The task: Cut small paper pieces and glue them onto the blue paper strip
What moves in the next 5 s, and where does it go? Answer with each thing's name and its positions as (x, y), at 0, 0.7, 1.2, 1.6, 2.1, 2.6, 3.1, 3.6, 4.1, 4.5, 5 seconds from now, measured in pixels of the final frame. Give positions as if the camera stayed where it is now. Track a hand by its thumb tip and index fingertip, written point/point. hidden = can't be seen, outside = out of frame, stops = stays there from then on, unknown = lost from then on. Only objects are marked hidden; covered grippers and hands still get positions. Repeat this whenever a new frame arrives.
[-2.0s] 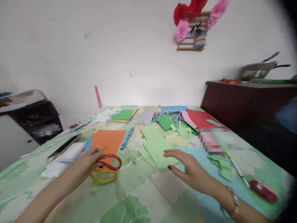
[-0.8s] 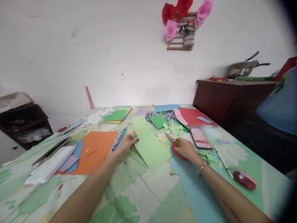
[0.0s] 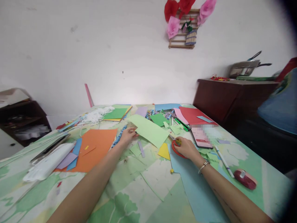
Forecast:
red and yellow handled scissors: (176, 143) (176, 148) (178, 151) stops
small light green paper piece: (135, 150) (140, 146) (153, 158) (153, 156) (155, 154) (154, 151) stops
left hand: (138, 131)/(137, 130) (139, 142)/(137, 139) (150, 152)/(145, 150) (154, 160)/(152, 154) (153, 158)/(152, 155) (153, 154)/(151, 156) (154, 157)/(152, 158) (154, 157)/(145, 157) (154, 157)/(150, 154) (154, 156)/(152, 155) (154, 157)/(153, 154)
right hand: (176, 145)/(176, 140) (178, 150)/(178, 149) (158, 161)/(152, 159) (158, 156)/(155, 154) (157, 155)/(157, 155) (156, 155)/(156, 154) (157, 156)/(159, 156) (157, 157)/(161, 157) (156, 155)/(157, 155) (158, 152)/(158, 153) (156, 154)/(155, 154)

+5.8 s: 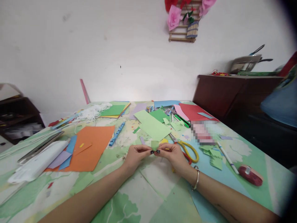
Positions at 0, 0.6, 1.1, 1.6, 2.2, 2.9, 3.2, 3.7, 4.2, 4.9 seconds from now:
left hand: (154, 151)/(153, 151) (154, 152)/(152, 152) (154, 152)/(145, 149) (154, 152)/(143, 150) (153, 152)/(143, 151) (153, 152)/(141, 152) (153, 151)/(142, 151) (155, 154)/(147, 150) (153, 155)/(145, 151) (155, 153)/(151, 154)
right hand: (158, 151)/(157, 152) (156, 153)/(159, 152) (157, 152)/(163, 152) (155, 153)/(158, 151) (155, 153)/(155, 156) (156, 152)/(157, 159) (156, 152)/(159, 159) (156, 156)/(160, 160) (159, 158)/(156, 159) (159, 158)/(160, 161)

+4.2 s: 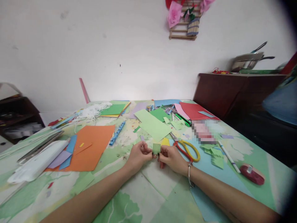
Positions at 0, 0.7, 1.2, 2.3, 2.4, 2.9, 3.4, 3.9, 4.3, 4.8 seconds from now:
red and yellow handled scissors: (182, 146) (182, 146) (178, 145) (170, 143) (168, 147) (166, 155) (163, 160) stops
small light green paper piece: (156, 149) (154, 147) (144, 140) (142, 136) (141, 135) (141, 135) (144, 140) stops
left hand: (154, 155)/(146, 150) (156, 152)/(152, 154) (147, 143)/(142, 144) (143, 138)/(140, 138) (141, 137)/(140, 139) (141, 137)/(140, 141) (144, 140)/(146, 142) stops
right hand: (160, 158)/(157, 159) (160, 158)/(161, 161) (179, 146)/(177, 148) (169, 150)/(166, 140) (166, 156)/(163, 146) (161, 163)/(164, 157) (160, 168)/(161, 162) (161, 169)/(160, 162) (159, 167)/(159, 162) (157, 167)/(159, 163)

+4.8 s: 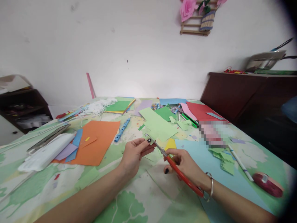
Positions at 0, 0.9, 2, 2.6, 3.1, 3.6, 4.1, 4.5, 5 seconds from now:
red and yellow handled scissors: (172, 162) (181, 149) (176, 162) (175, 162) (175, 162) (174, 161) (175, 159) (174, 158) (171, 159)
left hand: (151, 140)/(153, 142) (155, 144)/(148, 145) (153, 142)/(150, 141) (153, 142)/(150, 142) (152, 141)/(146, 141) (152, 142)/(145, 142) (153, 142)/(151, 141) (153, 141)/(152, 140) (155, 143)/(155, 142)
right hand: (164, 168)/(166, 164) (173, 153)/(174, 149) (167, 169)/(174, 166) (167, 169)/(173, 166) (166, 169)/(172, 167) (165, 168)/(171, 166) (168, 164)/(172, 160) (169, 164)/(169, 152) (166, 166)/(168, 156)

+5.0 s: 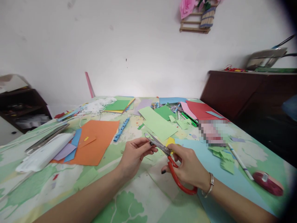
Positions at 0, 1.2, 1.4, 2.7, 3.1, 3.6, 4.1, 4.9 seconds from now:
left hand: (154, 143)/(155, 142) (153, 145)/(154, 144) (152, 146)/(154, 145) (152, 146)/(152, 145) (152, 148)/(154, 147) (151, 147)/(153, 146) (149, 147)/(152, 146) (150, 144)/(149, 144)

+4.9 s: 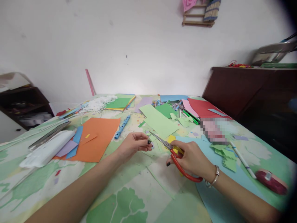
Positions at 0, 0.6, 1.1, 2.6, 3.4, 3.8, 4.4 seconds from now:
right hand: (168, 158)/(170, 152) (166, 162)/(171, 157) (166, 160)/(170, 156) (166, 162)/(169, 157) (166, 162)/(168, 157) (166, 162)/(168, 157) (166, 162)/(171, 160)

